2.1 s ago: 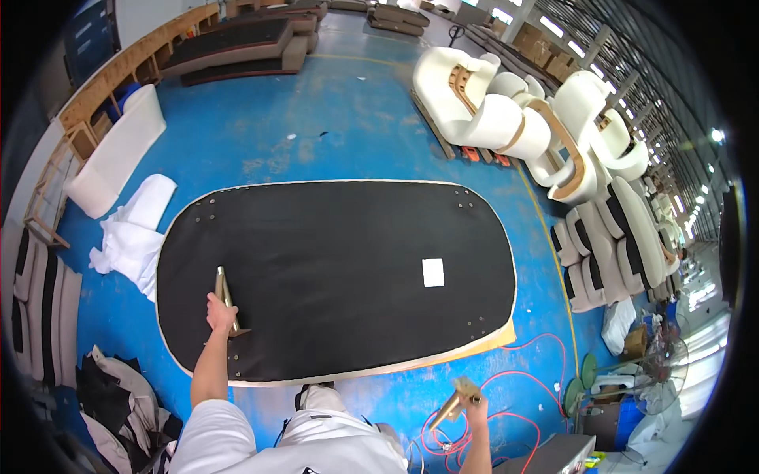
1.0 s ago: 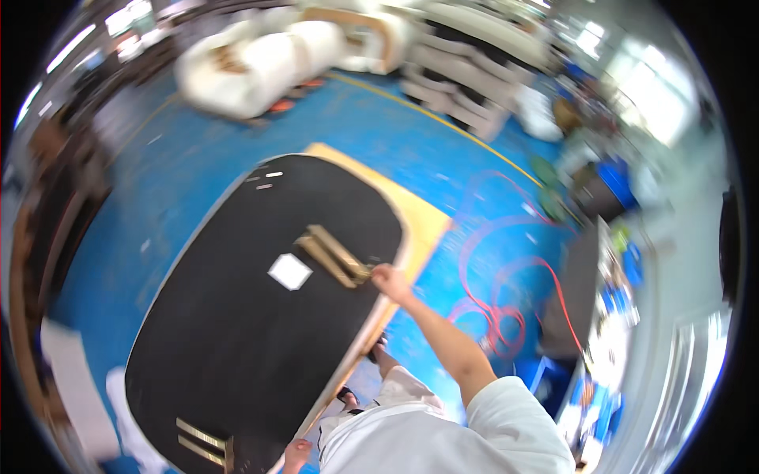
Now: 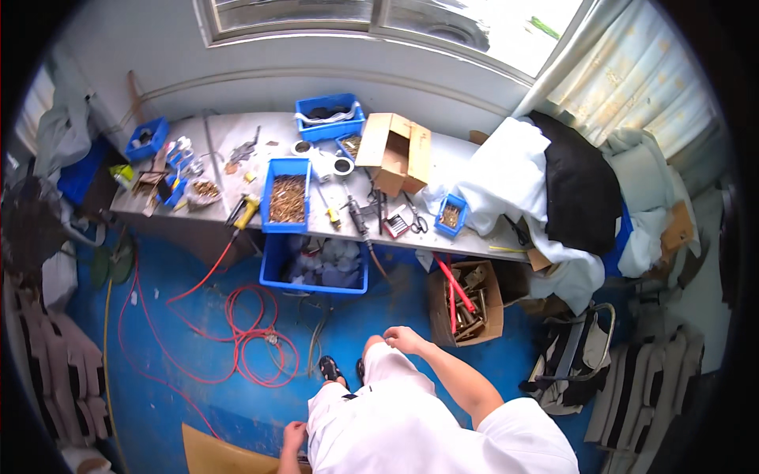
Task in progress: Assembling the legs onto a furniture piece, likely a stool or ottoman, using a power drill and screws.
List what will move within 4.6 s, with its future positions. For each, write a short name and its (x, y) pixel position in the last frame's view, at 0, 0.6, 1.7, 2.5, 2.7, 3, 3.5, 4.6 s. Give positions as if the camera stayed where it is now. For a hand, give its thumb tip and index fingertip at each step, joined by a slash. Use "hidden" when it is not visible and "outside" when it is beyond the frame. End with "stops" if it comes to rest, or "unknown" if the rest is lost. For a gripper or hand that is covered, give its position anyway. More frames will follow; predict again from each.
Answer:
handful of screws: hidden hidden hidden hidden hidden (411, 185) (384, 239) (406, 255)
left hand: (303, 424)/(302, 425) (364, 356)/(360, 359) (396, 319)/(394, 320) (398, 312)/(395, 314) (397, 317)/(396, 319) (393, 319)/(391, 320) (371, 234)/(382, 225) (397, 244)/(407, 247)
right hand: (387, 342)/(386, 338) (439, 257)/(437, 261) (426, 188)/(428, 187) (406, 195)/(410, 189) (410, 190)/(411, 189) (410, 184)/(413, 184) (391, 237)/(381, 236) (416, 177)/(419, 177)

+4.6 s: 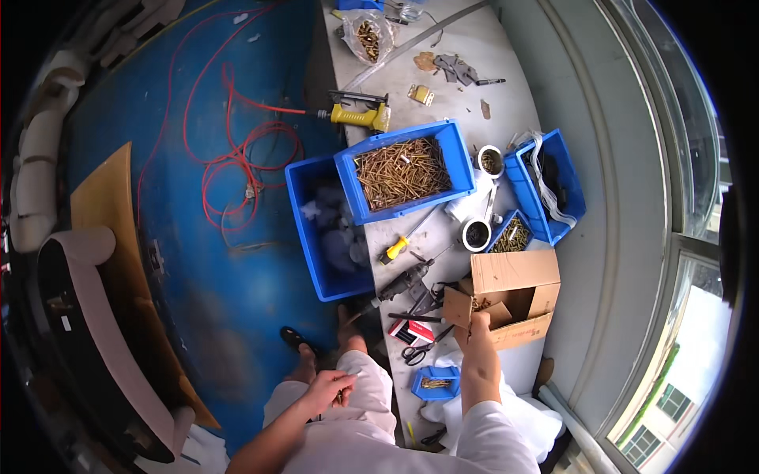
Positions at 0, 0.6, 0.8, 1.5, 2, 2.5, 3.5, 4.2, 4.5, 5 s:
handful of screws: (340, 395) (283, 423) (276, 425) (263, 387) (109, 359) hidden hidden hidden (71, 304) (69, 301)
left hand: (354, 379)/(352, 392) (296, 402)/(294, 414) (283, 404)/(285, 416) (262, 366)/(271, 380) (99, 343)/(108, 354) (55, 330)/(59, 330) (57, 288)/(55, 293) (59, 292)/(55, 295) (67, 300)/(71, 298) (66, 293)/(69, 293)
right hand: (472, 315)/(473, 318) (469, 311)/(473, 310) (464, 303)/(468, 308) (374, 335)/(370, 332) (100, 362)/(97, 358) (64, 312)/(68, 314) (60, 282)/(61, 284) (59, 285)/(59, 282) (59, 283)/(59, 280) (62, 293)/(66, 294)

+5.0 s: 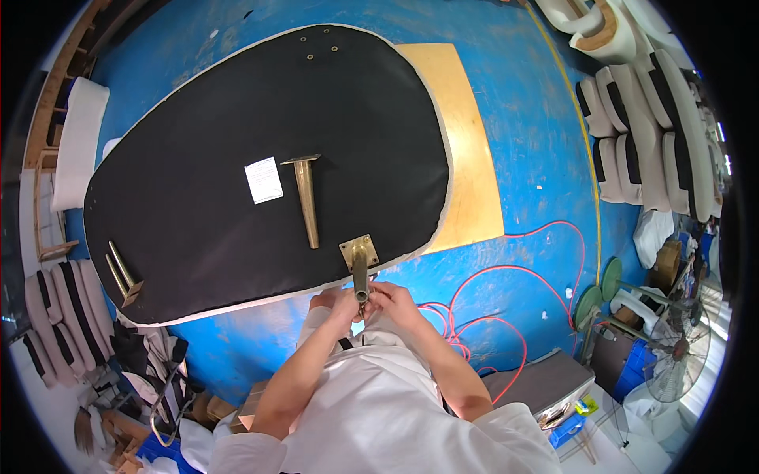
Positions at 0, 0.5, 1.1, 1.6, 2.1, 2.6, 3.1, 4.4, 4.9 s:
brass furniture leg: (306, 198) (306, 198) (306, 198) (310, 193) (319, 29) (320, 32) (311, 29) stops
handful of screws: (359, 312) (336, 287) (322, 291) (309, 296) (256, 307) hidden hidden (291, 243) (286, 213)
left hand: (366, 282)/(369, 297) (339, 262)/(345, 264) (348, 250)/(346, 249) (314, 281)/(318, 281) (264, 291)/(263, 301) (280, 232)/(280, 243) (321, 158)/(324, 175) (294, 223)/(305, 226) (289, 220)/(298, 224)
right hand: (371, 295)/(365, 286) (377, 261)/(375, 261) (386, 262)/(388, 251) (316, 207)/(304, 197) (325, 40)/(329, 32) (325, 44)/(328, 32) (323, 45)/(325, 33) (347, 66)/(347, 75) (346, 51)/(345, 56)

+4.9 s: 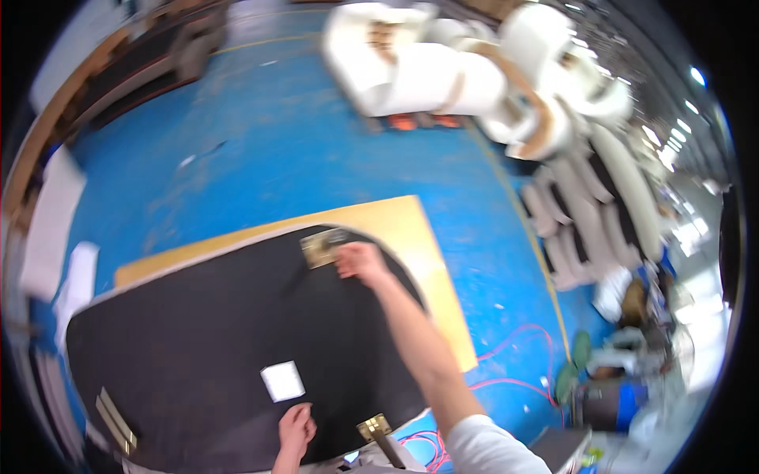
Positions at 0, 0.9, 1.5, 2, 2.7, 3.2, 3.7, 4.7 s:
handful of screws: (304, 406) (291, 360) hidden hidden hidden hidden hidden hidden
left hand: (305, 409)/(312, 411) (287, 342)/(297, 346) (291, 243)/(293, 243) (298, 237)/(289, 240) (303, 256)/(303, 264) (296, 260)/(295, 263) (278, 255)/(276, 258) outside
right hand: (337, 250)/(336, 254) (354, 285)/(355, 289) (406, 403)/(404, 403) (403, 411)/(401, 412) (401, 423)/(399, 423) (398, 424)/(395, 424) (404, 424)/(401, 422) outside

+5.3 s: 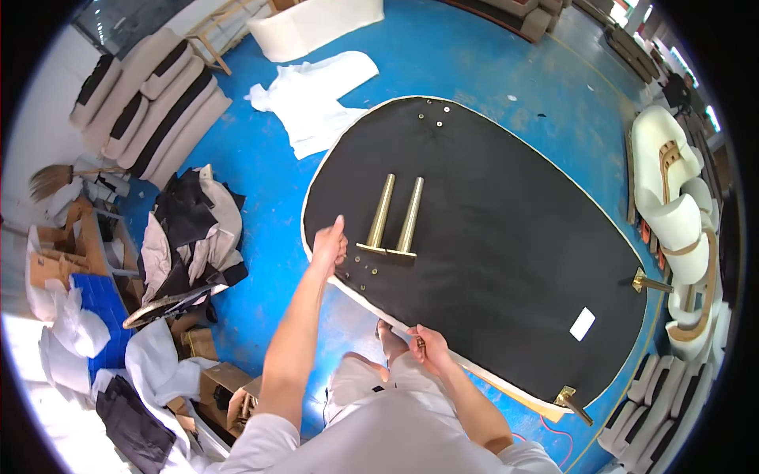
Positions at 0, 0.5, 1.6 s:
brass furniture leg: (381, 216) (353, 266) (354, 291)
handful of screws: (421, 346) (383, 349) hidden
left hand: (345, 221)/(343, 244) (354, 277)/(355, 262) (349, 293)/(363, 279)
right hand: (421, 328)/(410, 335) (386, 335)/(376, 337) (380, 284)/(379, 280)

